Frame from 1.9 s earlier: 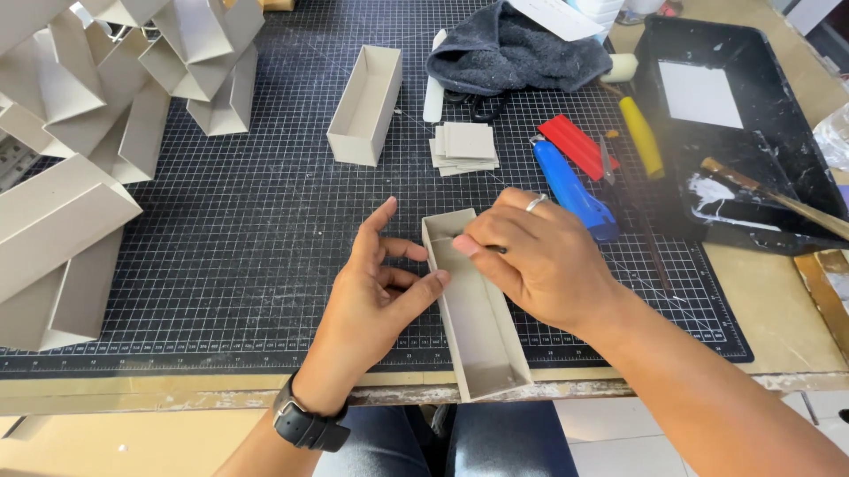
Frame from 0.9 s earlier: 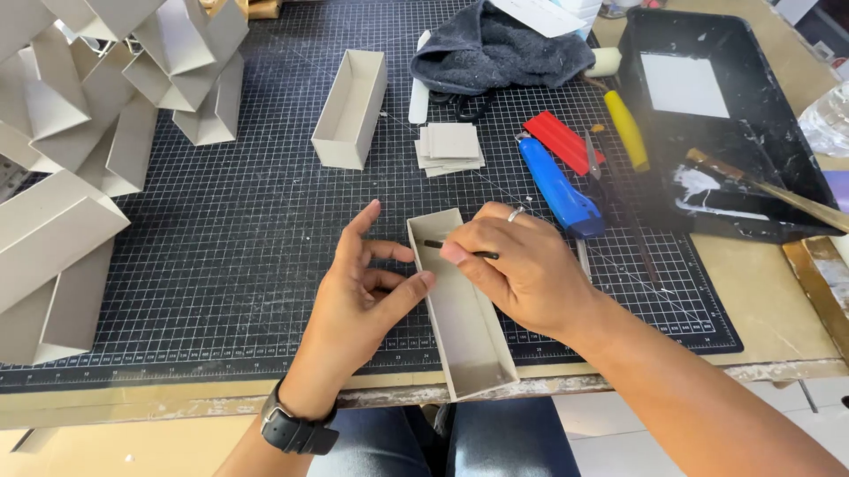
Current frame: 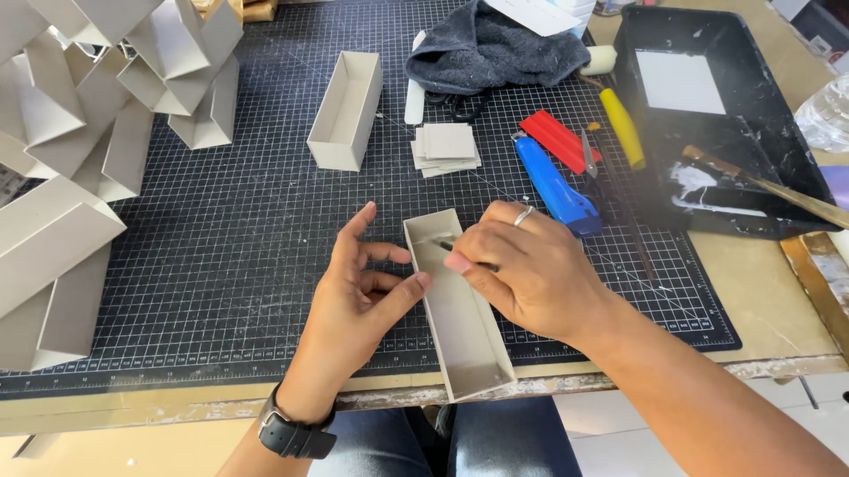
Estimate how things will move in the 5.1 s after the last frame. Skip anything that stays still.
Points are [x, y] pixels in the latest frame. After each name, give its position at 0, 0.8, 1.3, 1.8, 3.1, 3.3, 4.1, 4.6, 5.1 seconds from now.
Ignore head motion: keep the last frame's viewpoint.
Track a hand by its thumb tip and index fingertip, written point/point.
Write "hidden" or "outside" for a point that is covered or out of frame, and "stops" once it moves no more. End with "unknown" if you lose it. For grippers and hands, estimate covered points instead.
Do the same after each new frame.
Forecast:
thin black paintbrush: [464, 253] outside [847, 167] [808, 193] [497, 264] [490, 260] outside [816, 158] [533, 273]
left hand: [420, 282]/[374, 207] [418, 281]/[379, 205] [410, 271]/[375, 198] [415, 261]/[378, 176] [421, 260]/[400, 179] [420, 260]/[397, 177] [412, 258]/[392, 179] [408, 275]/[388, 190] [423, 272]/[399, 185]
right hand: [455, 256]/[469, 255] outside outside/[821, 166] outside/[809, 193] [501, 267]/[496, 265] [492, 264]/[493, 269] outside [828, 133]/[804, 152] [548, 282]/[549, 271]

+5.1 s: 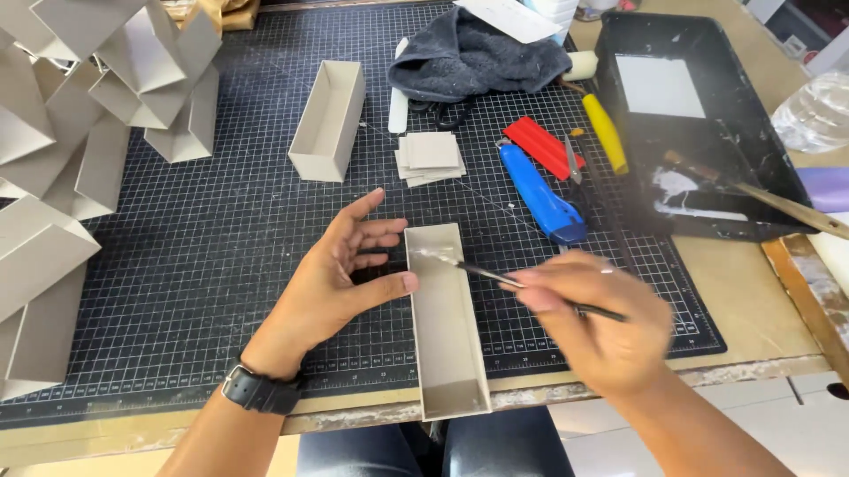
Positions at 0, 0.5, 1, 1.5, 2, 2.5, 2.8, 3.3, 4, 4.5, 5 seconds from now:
open grey cardboard box: [446, 322] [446, 321] [445, 322] [446, 321] [445, 322] [447, 319] [447, 319] [446, 318] [456, 324] [486, 335] [488, 335]
thin black paintbrush: [517, 282] [496, 277] [482, 285] [483, 275] [490, 273] [491, 280] [491, 279] [479, 278] [709, 219] [779, 195] [740, 229]
left hand: [409, 283]/[383, 195] [409, 282]/[386, 197] [411, 282]/[386, 198] [410, 282]/[386, 198] [413, 283]/[412, 233] [416, 284]/[409, 234] [415, 284]/[408, 235] [416, 284]/[409, 234] [412, 294]/[392, 238] [430, 330]/[370, 243] [401, 267]/[411, 219]
right hand: [533, 292]/[533, 281] [496, 283]/[498, 279] [482, 294]/[484, 286] [480, 287]/[478, 276] [496, 285]/[493, 278] [498, 282]/[489, 280] [493, 281]/[483, 278] [479, 278]/[469, 274] [799, 225]/[759, 224] [824, 164]/[795, 180] [781, 278]/[750, 256]

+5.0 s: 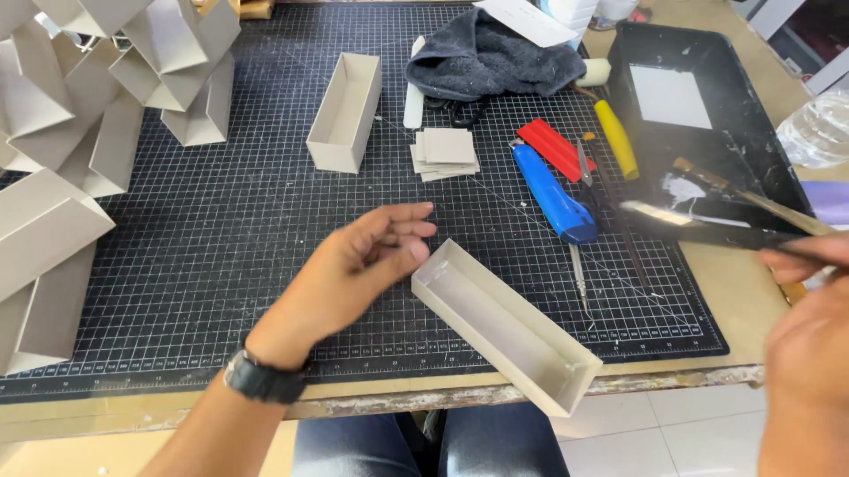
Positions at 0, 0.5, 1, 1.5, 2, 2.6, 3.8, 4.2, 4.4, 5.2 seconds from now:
thin black paintbrush: [749, 236] [533, 307] [524, 303] [515, 316] [491, 322] [501, 326] [485, 316] [501, 320] [485, 328] [495, 321]
left hand: [423, 257]/[432, 212] [440, 241]/[458, 233] [442, 241]/[458, 246] stops
right hand: [788, 284]/[759, 262] [531, 326]/[531, 304] [508, 328]/[517, 306] [487, 345]/[505, 316] [467, 348]/[489, 324] [475, 357]/[498, 332] [460, 345]/[485, 321] [479, 350]/[496, 323] [459, 355]/[486, 332] [467, 344]/[488, 319]

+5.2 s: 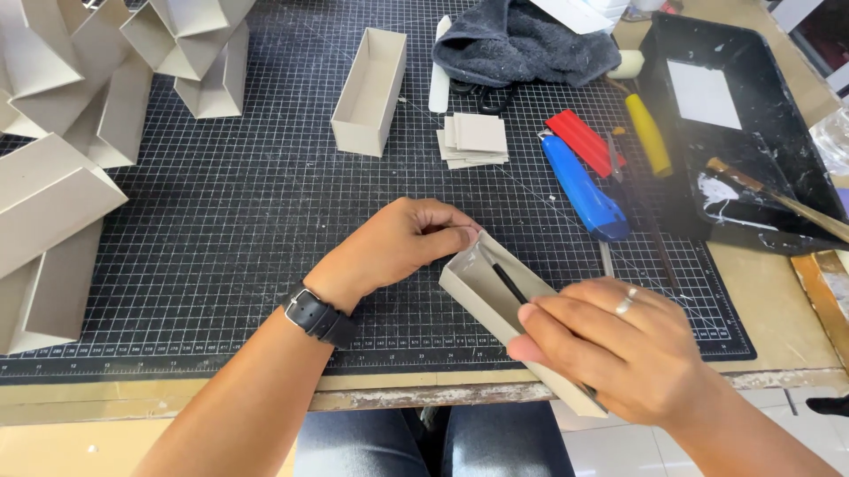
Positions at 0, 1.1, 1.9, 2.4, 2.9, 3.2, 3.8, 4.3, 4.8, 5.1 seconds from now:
open grey cardboard box: [527, 325] [535, 322] [545, 354] [479, 377] [464, 330] [484, 305] [485, 294] [467, 293] [455, 296] [454, 296]
thin black paintbrush: [539, 322] [804, 212] outside [839, 234] [848, 260] [763, 412] [750, 425] [716, 410] [709, 419] [707, 409]
left hand: [475, 234]/[485, 243] [471, 235]/[483, 230] [522, 365]/[570, 351] outside/[575, 362] [465, 372]/[539, 327] [499, 349]/[527, 329] [482, 363]/[514, 343] [489, 371]/[518, 345] [487, 367]/[514, 346] [485, 363]/[513, 344]
right hand: [507, 344]/[532, 320] [805, 324]/[797, 282] outside outside/[844, 228] outside outside/[842, 424] outside/[793, 418] [841, 432]/[755, 403] [830, 455]/[748, 411] [821, 449]/[746, 408]

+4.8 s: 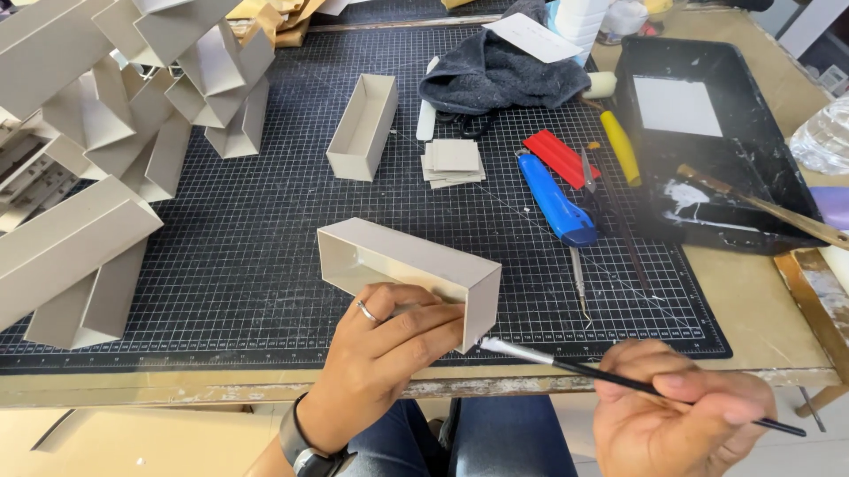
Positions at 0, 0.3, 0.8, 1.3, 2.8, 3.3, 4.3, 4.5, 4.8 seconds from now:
open grey cardboard box: [410, 280] [410, 280] [414, 280] [416, 283] [439, 310] [439, 308] [414, 304] [413, 309] [412, 311]
thin black paintbrush: [642, 386] [642, 378] [627, 384] [657, 358] [664, 350] [672, 366] [775, 291] outside [845, 236]
left hand: [437, 339]/[464, 322] [436, 336]/[464, 321] [433, 339]/[464, 323] [427, 345]/[461, 330] [439, 363]/[471, 367] [437, 357]/[473, 363] [423, 362]/[467, 361] [431, 366]/[472, 353] [451, 378]/[479, 344]
right hand: [734, 407]/[684, 380] [731, 404]/[683, 378] [725, 407]/[672, 380] [750, 378]/[697, 359] [749, 346]/[694, 341] [741, 358]/[690, 359] outside/[848, 305] outside outside/[848, 229]

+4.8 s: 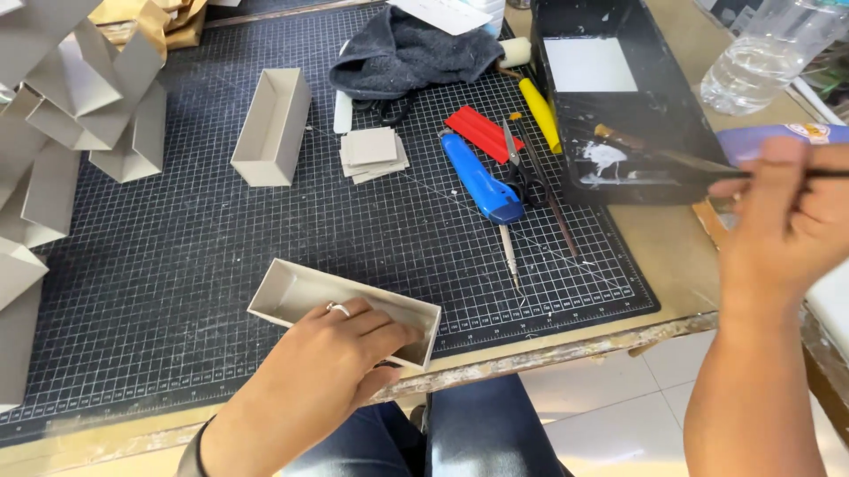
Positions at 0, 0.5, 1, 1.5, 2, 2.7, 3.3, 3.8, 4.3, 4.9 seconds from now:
open grey cardboard box: [346, 313] [343, 308] [342, 323] [345, 327] [349, 328] [348, 330] [336, 327] [334, 326] [330, 324] [322, 334]
thin black paintbrush: [749, 174] [717, 244] [563, 319] [559, 321] [574, 326] [566, 327] [712, 155] [658, 237] [595, 333] [555, 331]
left hand: [396, 374]/[420, 334] [398, 355]/[424, 323] [389, 367]/[410, 317] [386, 367]/[411, 339] [393, 375]/[417, 331] [382, 379]/[409, 355] [397, 373]/[408, 358] [395, 330]/[410, 300] [401, 302]/[419, 305] [375, 308]/[412, 308]
right hand: [785, 142]/[752, 166] [822, 266]/[779, 274] [644, 316]/[604, 313] [642, 320]/[606, 315] [641, 321]/[611, 320] [648, 332]/[611, 323] [724, 119]/[707, 155] unknown

